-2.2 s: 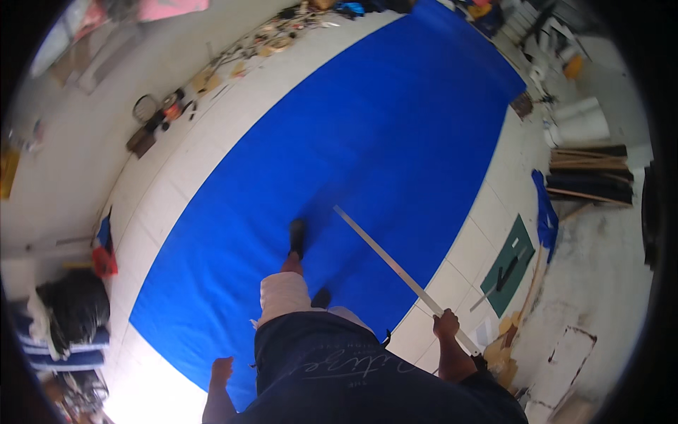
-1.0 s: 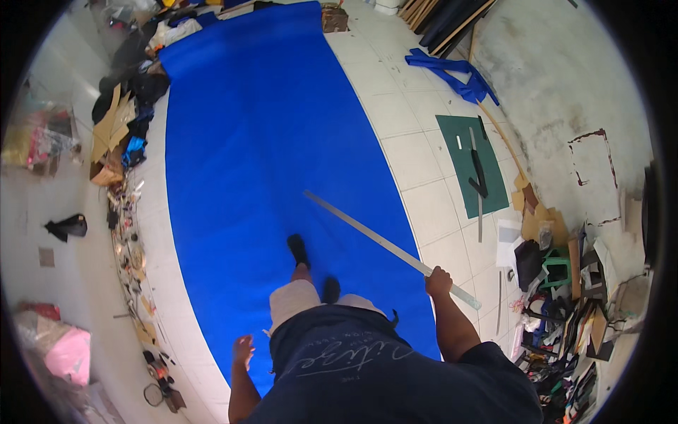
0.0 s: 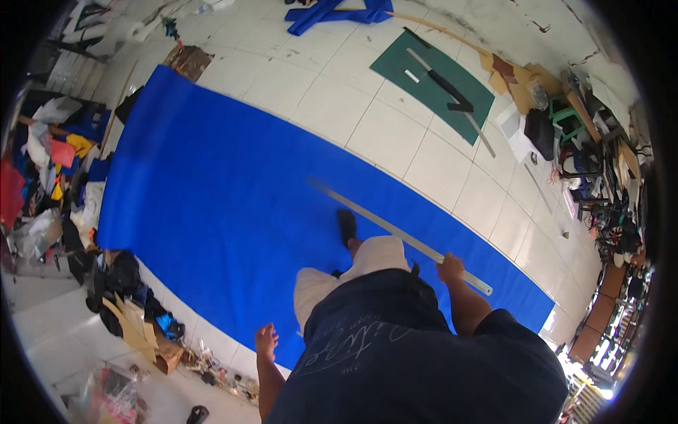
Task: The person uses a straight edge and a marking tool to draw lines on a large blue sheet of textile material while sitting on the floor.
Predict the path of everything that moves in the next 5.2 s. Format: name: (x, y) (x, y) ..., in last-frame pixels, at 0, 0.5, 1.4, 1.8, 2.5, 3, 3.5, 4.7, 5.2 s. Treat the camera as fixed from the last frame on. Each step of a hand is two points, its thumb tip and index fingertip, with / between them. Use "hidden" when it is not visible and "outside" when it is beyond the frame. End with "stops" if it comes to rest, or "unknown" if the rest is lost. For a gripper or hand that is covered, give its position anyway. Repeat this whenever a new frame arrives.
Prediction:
long metal ruler: (400, 234) (373, 201) (347, 208) (362, 197) (367, 195) (368, 187) (363, 178) (361, 170) (362, 169)
yellow marking pencil: hidden hidden hidden hidden hidden hidden (412, 199) (393, 199) (393, 199)
left hand: (267, 327)/(268, 326) (237, 258)/(237, 258) (275, 232)/(273, 225) (267, 251)/(262, 261) (260, 157)/(259, 154) (277, 146)/(278, 137) (289, 140)/(290, 133) (297, 154)/(300, 139) (299, 153)/(302, 138)
right hand: (434, 264)/(445, 260) (405, 239)/(416, 236) (372, 243)/(380, 243) (391, 227)/(396, 225) (412, 229)/(418, 226) (415, 218)/(421, 215) (404, 198)/(415, 199) (391, 195)/(400, 197) (391, 194)/(402, 196)

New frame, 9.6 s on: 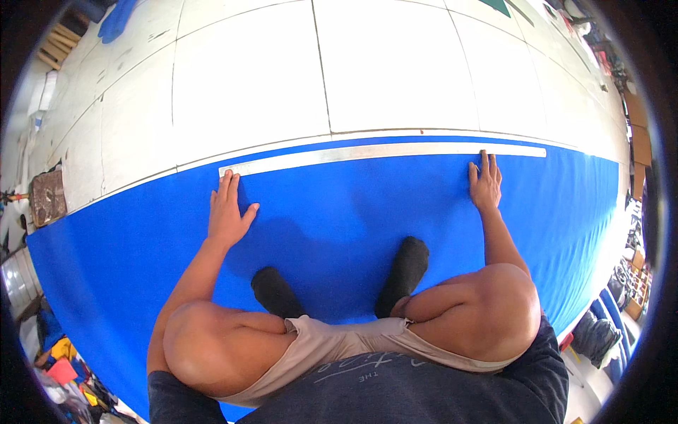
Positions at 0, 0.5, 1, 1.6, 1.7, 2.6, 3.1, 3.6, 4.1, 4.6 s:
long metal ruler: (393, 151) (395, 150) (393, 150) (399, 149) (391, 150) (365, 152) (363, 152) (368, 151) (369, 153) (381, 151)
yellow marking pencil: (478, 167) (478, 169) (477, 169) (488, 122) (446, 85) (218, 161) (218, 165) (227, 157) hidden hidden
right hand: (472, 165)/(486, 150) (473, 165)/(485, 151) (472, 165)/(485, 151) (481, 123)/(485, 114) (447, 88)/(448, 90) (220, 173)/(226, 169) (228, 173)/(226, 167) (234, 165)/(231, 162) (337, 156)/(333, 148) (269, 170)/(264, 163)

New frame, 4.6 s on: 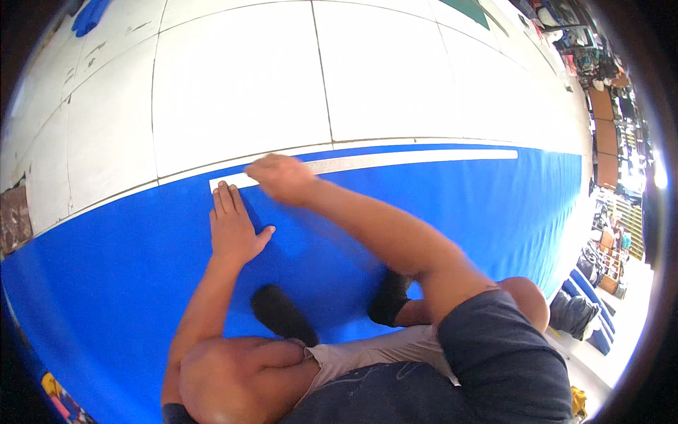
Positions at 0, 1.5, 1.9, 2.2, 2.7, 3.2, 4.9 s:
long metal ruler: (375, 160) (313, 169) (309, 168) (307, 168) (296, 171) stops
left hand: (268, 228)/(229, 188) (169, 207)/(141, 214) (163, 203)/(136, 208) (164, 203)/(137, 209) (156, 204)/(130, 210) stops
right hand: (260, 182)/(253, 174) (400, 164)/(405, 156) (392, 168)/(402, 157) (392, 169)/(401, 156) (397, 174)/(398, 158) (395, 175)/(395, 159) (390, 176)/(389, 162)

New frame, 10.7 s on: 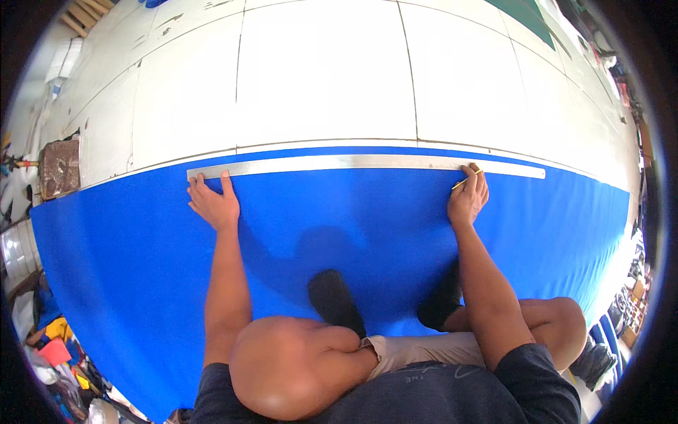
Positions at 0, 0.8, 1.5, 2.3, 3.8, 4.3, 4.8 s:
long metal ruler: (376, 161) (375, 160) (374, 161) (358, 160) (267, 165) (270, 164) (320, 162)
yellow marking pencil: (466, 179) (467, 178) (465, 179) (371, 100) (188, 164) (188, 160) hidden
left hand: (226, 174)/(198, 175) (226, 173)/(198, 174) (224, 173)/(197, 173) (244, 172)/(204, 174) (252, 170)/(208, 168) stops
right hand: (463, 182)/(465, 167) (464, 182)/(466, 167) (463, 181)/(464, 168) (375, 96)/(365, 89) (190, 168)/(190, 167) (188, 165)/(189, 162) (236, 162)/(233, 159)

